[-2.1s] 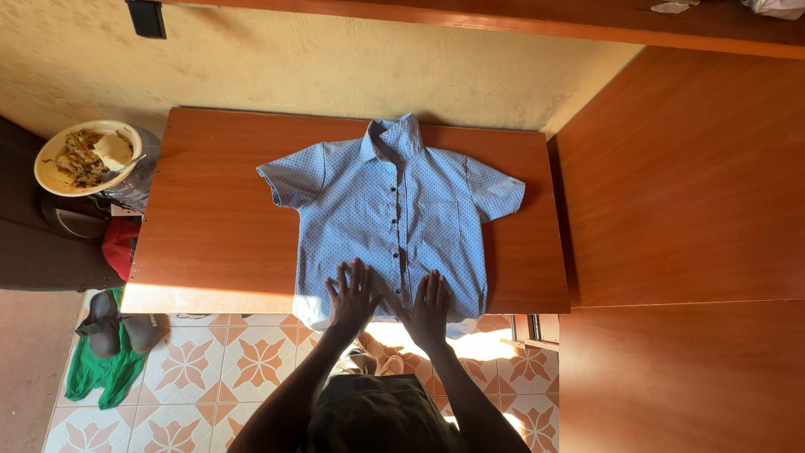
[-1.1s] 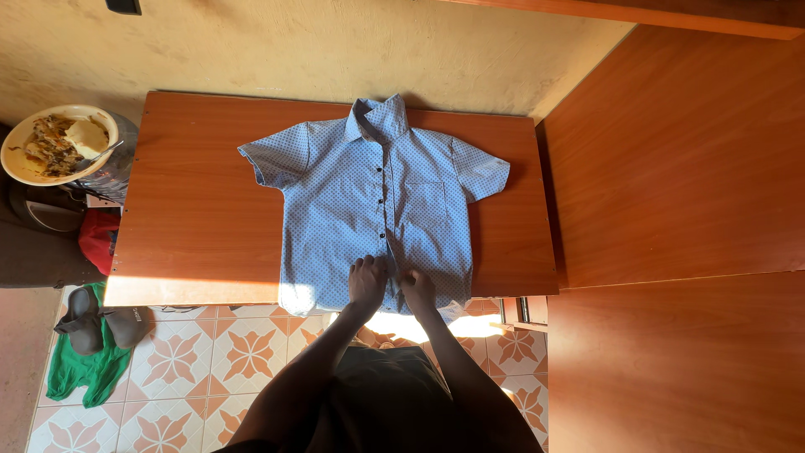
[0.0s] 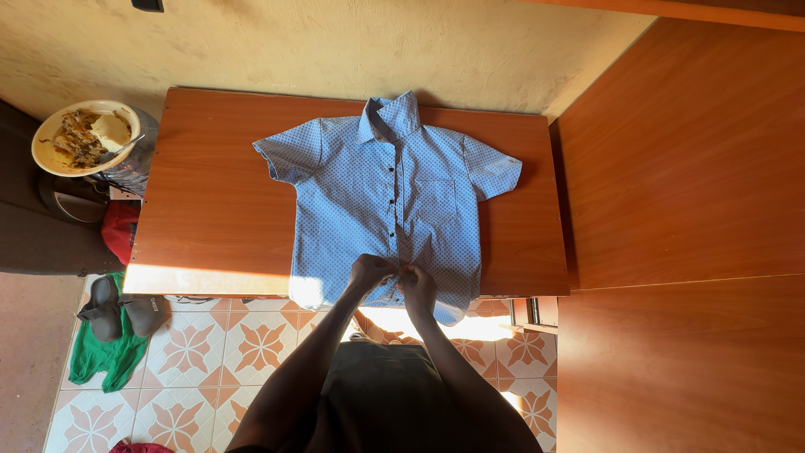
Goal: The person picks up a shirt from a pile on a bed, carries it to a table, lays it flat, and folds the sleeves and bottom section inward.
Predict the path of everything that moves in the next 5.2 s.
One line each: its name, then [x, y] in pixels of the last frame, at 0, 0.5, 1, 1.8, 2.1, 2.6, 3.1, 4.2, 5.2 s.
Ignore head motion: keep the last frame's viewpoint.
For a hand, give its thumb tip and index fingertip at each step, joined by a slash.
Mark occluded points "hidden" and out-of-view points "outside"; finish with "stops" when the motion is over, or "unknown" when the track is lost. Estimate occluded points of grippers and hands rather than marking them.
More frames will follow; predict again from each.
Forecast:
light blue dotted short-sleeve shirt: [387, 208] [386, 209] [387, 213] [386, 210] [387, 213] [386, 215] [384, 224] stops
left hand: [396, 272]/[391, 271] [392, 268]/[389, 266] [393, 267]/[386, 267] [390, 265]/[387, 267] [354, 264]/[343, 253] [297, 264]/[293, 261] [291, 264]/[291, 265] [388, 264]/[387, 253] [387, 268]/[383, 266]
right hand: [403, 272]/[401, 268] [398, 270]/[396, 274] [394, 273]/[397, 272] [399, 275]/[398, 275] [458, 276]/[463, 272] [483, 279]/[486, 279] [485, 281]/[486, 280] [385, 283]/[398, 278] [396, 270]/[402, 272]

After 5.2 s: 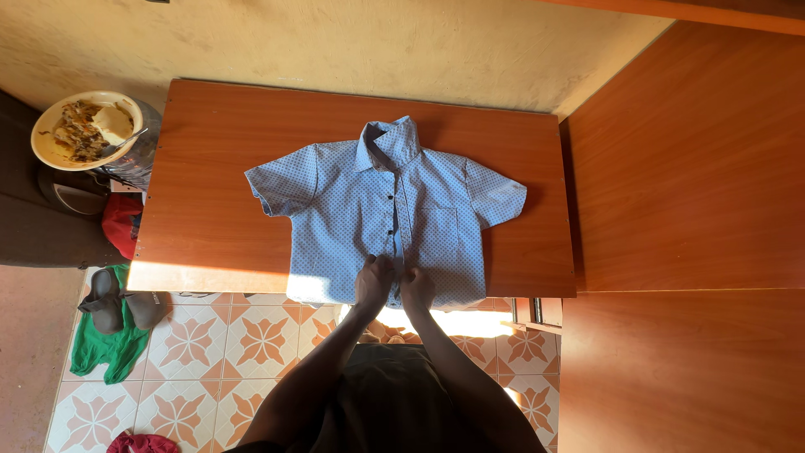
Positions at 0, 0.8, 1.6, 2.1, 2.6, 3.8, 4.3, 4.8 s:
left hand: [394, 268]/[389, 267] [391, 270]/[390, 267] [391, 271]/[391, 269] [390, 272]/[381, 270] [394, 270]/[384, 270] [375, 257]/[372, 238] [381, 237]/[380, 231] [381, 242]/[379, 245]
right hand: [402, 270]/[408, 272] [397, 277]/[399, 275] [401, 278]/[396, 277] [397, 275]/[396, 276] [397, 276]/[397, 279] [388, 258]/[410, 249] [405, 249]/[408, 248] [394, 253]/[397, 254]

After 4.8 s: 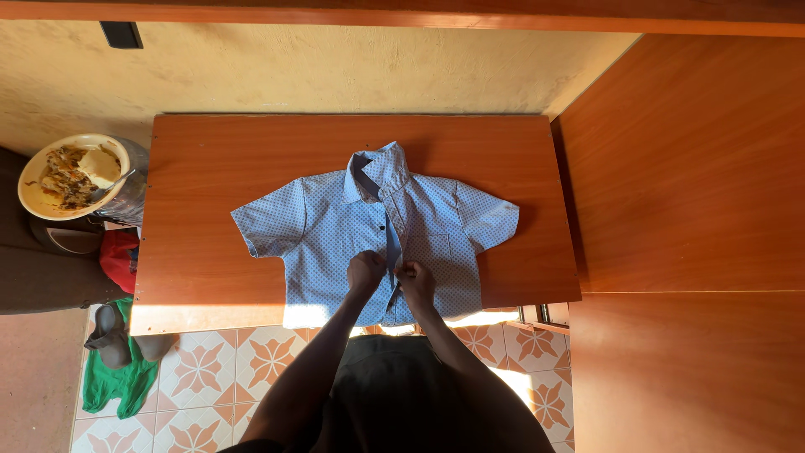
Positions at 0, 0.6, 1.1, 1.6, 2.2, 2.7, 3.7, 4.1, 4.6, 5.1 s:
left hand: [381, 259]/[380, 261] [383, 267]/[386, 268] [385, 262]/[379, 263] [380, 258]/[377, 262] [386, 278]/[377, 269] [388, 234]/[383, 223] [401, 228]/[400, 211] [382, 242]/[384, 235] [383, 247]/[381, 248] [382, 249]/[379, 244]
right hand: [396, 269]/[398, 270] [392, 268]/[393, 266] [388, 267]/[391, 266] [385, 265]/[388, 269] [391, 280]/[393, 280] [457, 262]/[455, 258] [418, 263]/[435, 253] [399, 256]/[408, 254] [397, 256]/[400, 257] [391, 255]/[391, 255]

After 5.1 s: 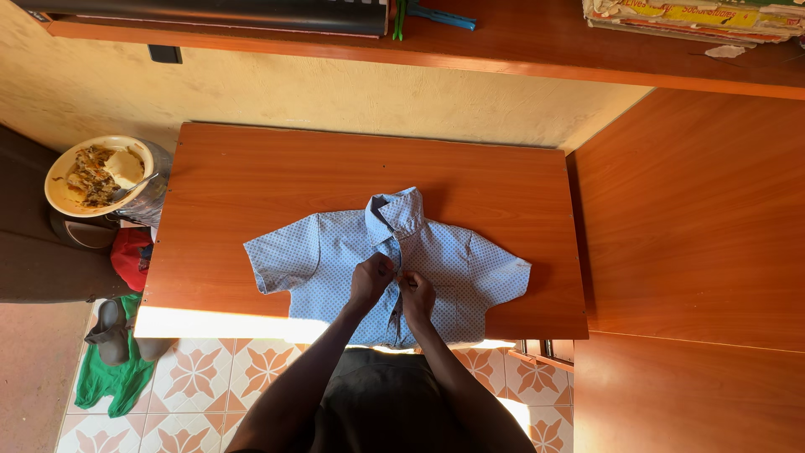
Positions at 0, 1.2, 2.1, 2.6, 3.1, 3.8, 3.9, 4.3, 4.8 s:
left hand: [391, 270]/[388, 265] [387, 273]/[384, 270] [395, 265]/[388, 269] [363, 226]/[368, 231] [379, 220]/[382, 224] [388, 213]/[375, 198] [393, 226]/[387, 219] [400, 253]/[397, 253] [400, 247]/[397, 246]
right hand: [399, 277]/[399, 276] [395, 278]/[397, 278] [403, 288]/[409, 280] [412, 282]/[412, 279] [399, 206]/[412, 218] [432, 227]/[449, 220] [424, 233]/[445, 230] [420, 258]/[424, 264] [419, 267]/[419, 273]

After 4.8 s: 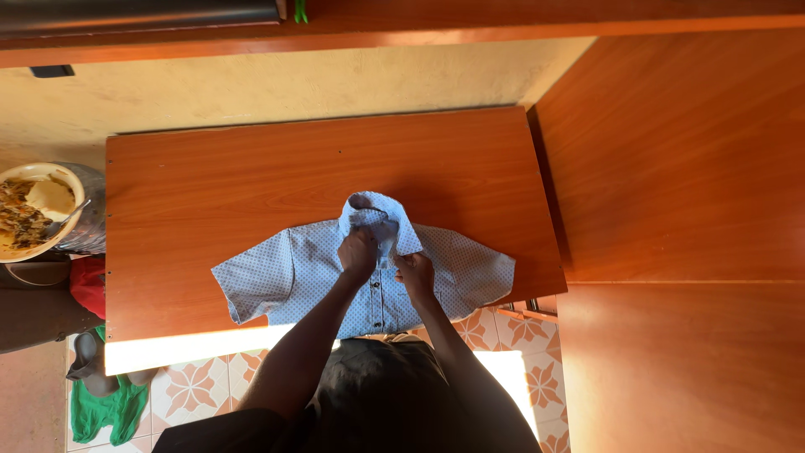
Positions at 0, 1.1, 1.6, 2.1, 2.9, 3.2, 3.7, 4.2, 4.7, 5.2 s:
left hand: [373, 238]/[370, 238] [371, 241]/[370, 243] [374, 245]/[373, 243] [378, 259]/[374, 245] [373, 248]/[372, 244] [371, 247]/[372, 242] [365, 250]/[368, 247] [369, 240]/[365, 246] [372, 238]/[364, 241] [372, 272]/[361, 245]
right hand: [395, 257]/[397, 262] [380, 247]/[379, 251] [381, 247]/[380, 251] [383, 246]/[382, 251] [379, 248]/[377, 252] [380, 249]/[378, 250] [380, 248]/[376, 249] [376, 250]/[378, 249] [371, 250]/[375, 245] [376, 282]/[378, 252]

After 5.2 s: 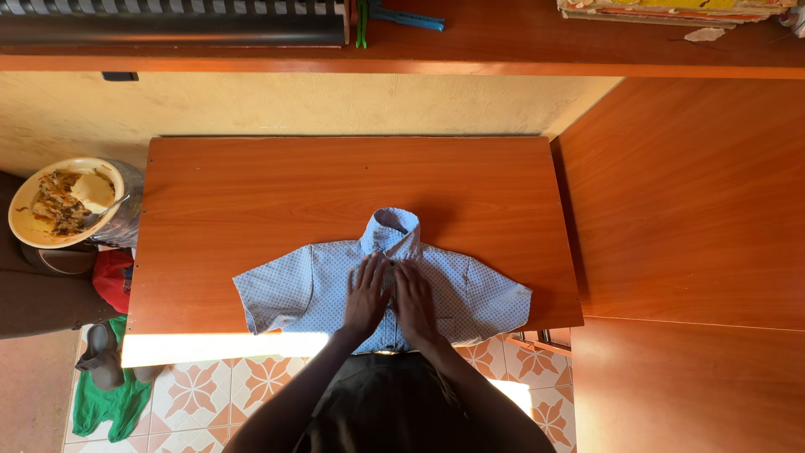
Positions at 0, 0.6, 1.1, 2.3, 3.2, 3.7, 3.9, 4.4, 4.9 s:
light blue dotted short-sleeve shirt: [384, 291] [390, 292] [526, 259] [395, 235] [379, 248] [434, 191] [435, 159] [383, 221] [367, 241]
left hand: [390, 287]/[382, 260] [336, 261]/[328, 253] [443, 190]/[448, 183] [335, 296]/[318, 267] [255, 271]/[265, 264] [212, 98]/[236, 84] [177, 112]/[196, 93] [248, 261]/[247, 259] [232, 284]/[224, 293]
right hand: [394, 298]/[399, 268] [476, 294]/[488, 289] [674, 286]/[677, 292] [420, 305]/[437, 285] [585, 290]/[577, 294] [719, 160]/[679, 141] [724, 184]/[700, 158] [530, 289]/[524, 284] [500, 328]/[495, 327]

